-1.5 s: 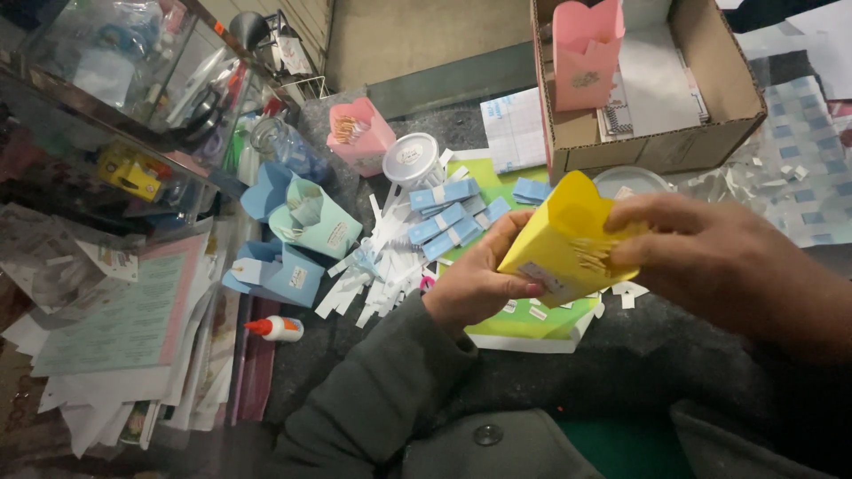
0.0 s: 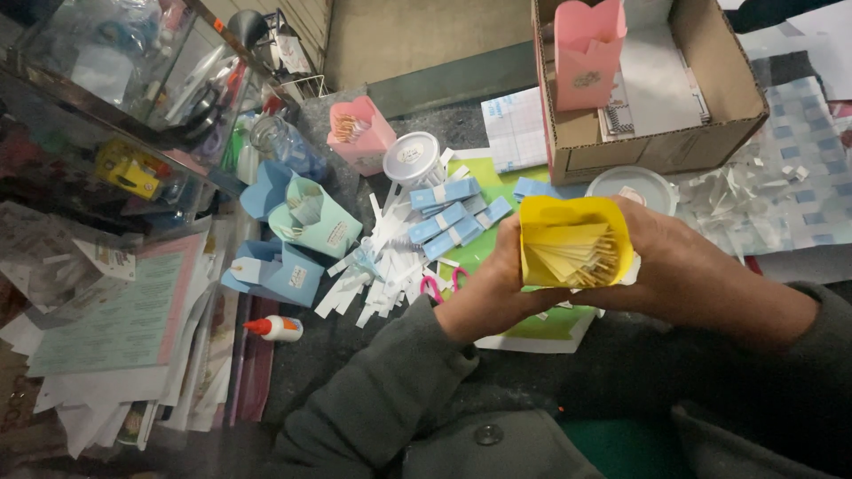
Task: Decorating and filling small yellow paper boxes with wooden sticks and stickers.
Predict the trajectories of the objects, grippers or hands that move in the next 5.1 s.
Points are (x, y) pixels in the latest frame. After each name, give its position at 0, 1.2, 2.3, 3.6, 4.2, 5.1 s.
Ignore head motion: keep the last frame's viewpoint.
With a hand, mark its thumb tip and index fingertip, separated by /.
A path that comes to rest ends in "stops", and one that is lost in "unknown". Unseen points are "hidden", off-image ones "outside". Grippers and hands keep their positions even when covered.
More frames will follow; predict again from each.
yellow paper box with sticks: (575, 245) (569, 225) (567, 222) (558, 226) (537, 225) (549, 232)
left hand: (572, 297)/(547, 212) (551, 281)/(552, 232) (548, 271)/(552, 231) (542, 280)/(555, 218) (497, 257)/(548, 225) (520, 280)/(551, 243)
right hand: (571, 299)/(570, 218) (583, 283)/(588, 216) (634, 234)/(648, 167) (580, 283)/(590, 201) (605, 291)/(603, 204) (589, 265)/(584, 230)

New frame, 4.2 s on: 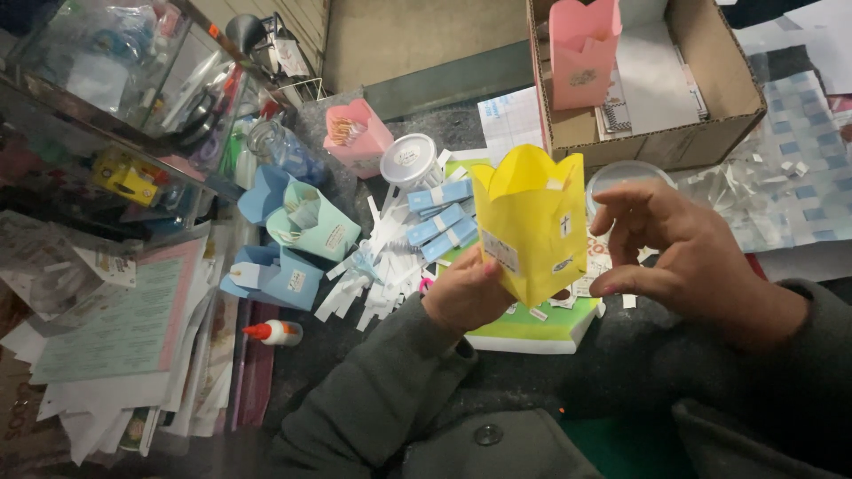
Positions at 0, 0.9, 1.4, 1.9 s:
yellow paper box with sticks: (531, 226) (543, 233) (550, 229) (563, 230)
left hand: (491, 260)/(543, 226) (515, 282)/(547, 244) (543, 277)/(535, 209) (551, 277)/(524, 201)
right hand: (600, 292)/(597, 204) (584, 266)/(579, 231) (614, 303)/(615, 178) (601, 296)/(585, 245)

